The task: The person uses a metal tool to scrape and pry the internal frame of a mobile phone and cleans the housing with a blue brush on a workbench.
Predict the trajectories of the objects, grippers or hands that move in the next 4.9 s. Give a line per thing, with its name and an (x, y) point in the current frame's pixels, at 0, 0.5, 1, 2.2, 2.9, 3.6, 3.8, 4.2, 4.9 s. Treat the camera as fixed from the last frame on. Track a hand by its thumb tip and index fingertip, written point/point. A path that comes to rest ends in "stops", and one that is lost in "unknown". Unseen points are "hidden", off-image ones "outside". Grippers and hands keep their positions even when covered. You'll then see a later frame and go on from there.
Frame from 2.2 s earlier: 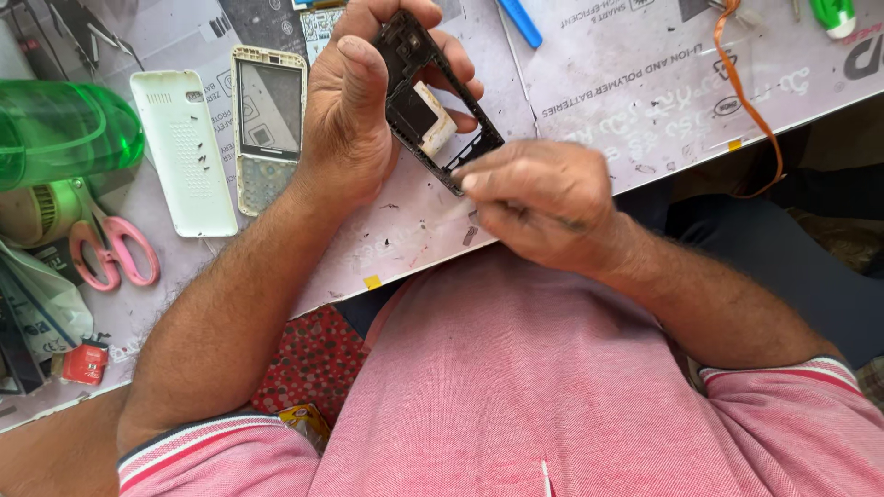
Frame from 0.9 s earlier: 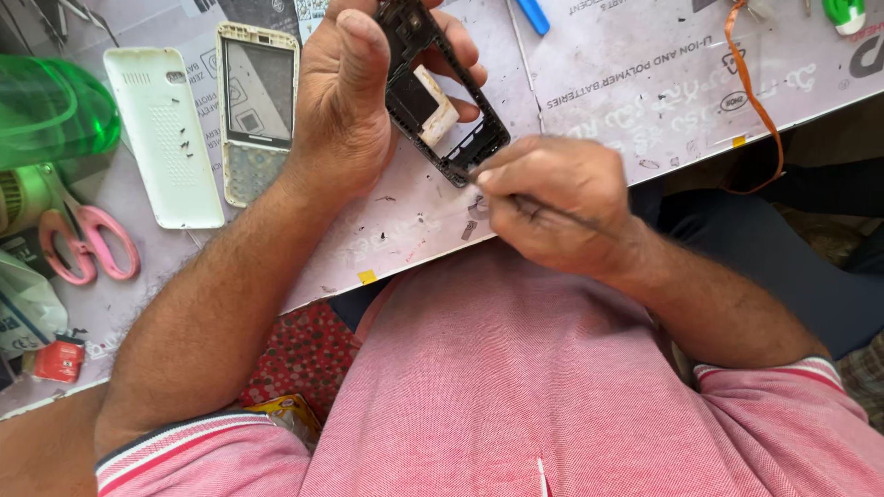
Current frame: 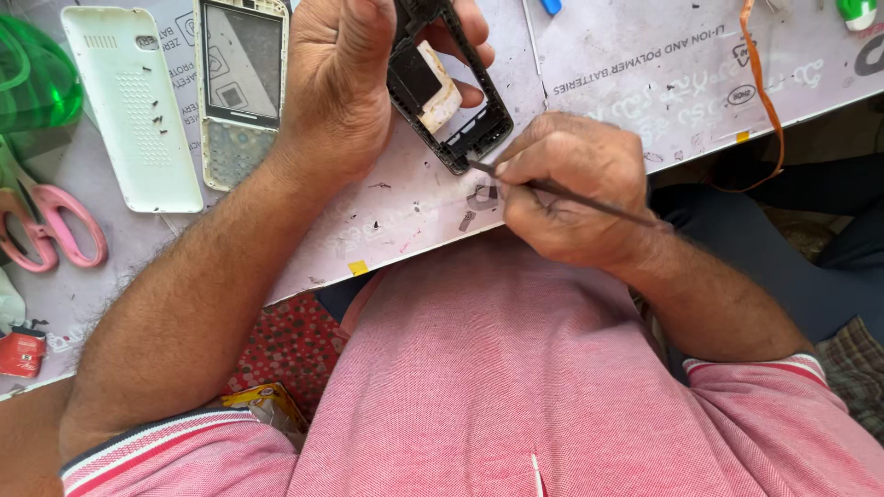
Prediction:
black phone inner frame: (441, 75) (438, 68) (443, 67) (450, 70) (442, 73) (435, 80) (432, 81) (421, 88) (445, 97)
flat metal scraping blade: (569, 195) (569, 196) (572, 199) (559, 203) (551, 196) (567, 206) (557, 209) (550, 215) (569, 183)
left hand: (366, 11)/(456, 11) (368, 8)/(450, 9) outside/(450, 13) (382, 3)/(450, 17) (383, 1)/(441, 12) (376, 11)/(443, 21) (374, 18)/(442, 21) (366, 22)/(434, 23) (485, 155)/(459, 17)
right hand: (505, 178)/(508, 174) (505, 174)/(510, 175) (514, 170)/(518, 173) (500, 174)/(503, 177) (491, 166)/(500, 170) (503, 177)/(508, 180) (502, 179)/(505, 182) (500, 182)/(503, 183) (519, 168)/(528, 161)

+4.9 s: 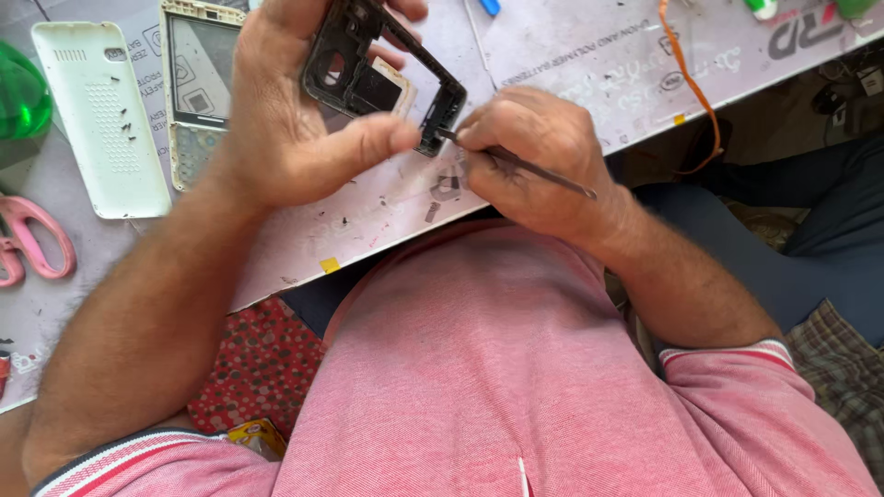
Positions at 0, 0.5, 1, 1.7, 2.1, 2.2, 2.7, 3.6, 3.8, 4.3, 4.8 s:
black phone inner frame: (385, 75) (382, 158) (378, 166) (388, 170) (395, 165) (399, 170) (403, 168) (410, 167) (410, 169) (408, 168) (407, 155)
flat metal scraping blade: (518, 163) (510, 160) (505, 156) (509, 173) (493, 171) (497, 178) (491, 158) (486, 148) (484, 154) (488, 157) (485, 134)
left hand: (429, 131)/outside (410, 193)/(354, 134) (378, 219)/(368, 132) (392, 226)/(364, 126) (402, 231)/(370, 121) (404, 230)/(372, 123) (407, 230)/(377, 122) (410, 228)/(382, 124) (408, 229)/(382, 123) (406, 226)/(383, 117) (404, 212)/(372, 107)
right hand: (471, 152)/(477, 142) (468, 151)/(467, 145) (458, 148)/(453, 143) (459, 152)/(455, 146) (454, 147)/(451, 144) (452, 148)/(450, 145) (444, 134)/(444, 131) (435, 123)/(439, 120) (433, 123)/(437, 123) (434, 123)/(437, 122) (440, 119)/(443, 113)

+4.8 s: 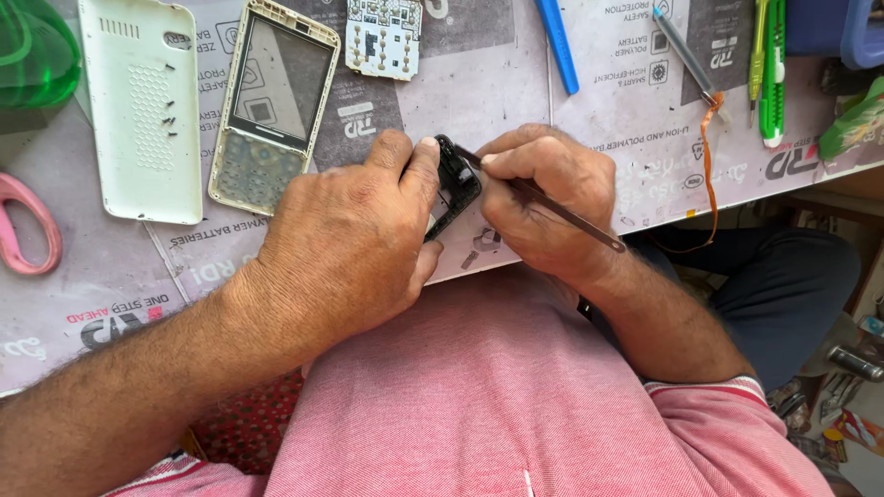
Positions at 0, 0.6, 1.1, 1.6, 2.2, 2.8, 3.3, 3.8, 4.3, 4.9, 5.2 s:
black phone inner frame: (447, 197) (447, 199) (430, 194) (465, 173) (427, 148) (431, 133) (441, 131) (441, 123) (465, 104) (419, 82) (405, 81)
flat metal scraping blade: (539, 197) (559, 208) (591, 222) (585, 217) (541, 244) (545, 236) (540, 238) (539, 242) (546, 241) (562, 229) (535, 242)
left hand: (431, 252)/(421, 143) (415, 239)/(454, 147) (407, 234)/(449, 148) (410, 199)/(473, 148) (439, 167)/(375, 75) (436, 129)/(411, 45) (437, 143)/(456, 87) (431, 134)/(449, 74) (477, 131)/(467, 101) (422, 66)/(457, 25) (418, 67)/(450, 27)
right hand: (490, 170)/(505, 170) (511, 178)/(526, 175) (538, 187)/(555, 185) (539, 188)/(551, 185) (499, 217)/(511, 210) (500, 211)/(509, 209) (484, 216)/(495, 211) (480, 214)/(492, 211) (488, 211)/(503, 211) (501, 205)/(520, 195) (486, 213)/(506, 202)

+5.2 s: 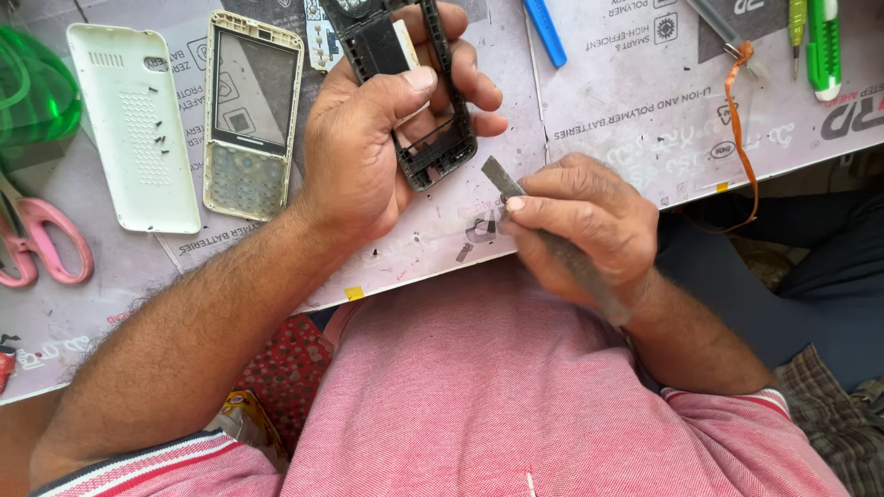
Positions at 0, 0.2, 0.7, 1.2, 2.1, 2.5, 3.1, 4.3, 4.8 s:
black phone inner frame: (409, 86) (402, 83) (403, 78) (407, 81) (404, 79) (407, 79) (401, 77) (403, 69) (409, 77)
flat metal scraping blade: (555, 242) (549, 239) (596, 220) (565, 216) (549, 217) (546, 222) (547, 224) (503, 237) (499, 230)
left hand: (418, 71)/(453, 22) (415, 53)/(450, 42) (422, 53)/(455, 48) (426, 53)/(460, 51) (421, 52)/(456, 50) (423, 52)/(456, 46) (419, 45)/(454, 43) (354, 30)/(455, 42) (310, 12)/(467, 51)
right hand: (505, 211)/(520, 202) (508, 203)/(518, 196) (538, 186)/(542, 168) (507, 178)/(516, 165) (499, 175)/(505, 165) (497, 177)/(502, 166) (493, 184)/(501, 175) (446, 213)/(450, 196) (447, 201)/(451, 188)

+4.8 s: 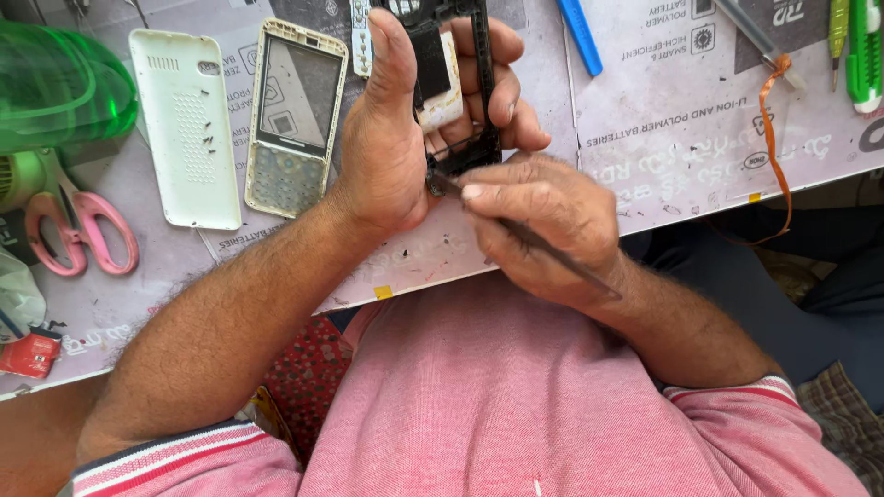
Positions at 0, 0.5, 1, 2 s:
flat metal scraping blade: (526, 235) (537, 222) (536, 229) (545, 237)

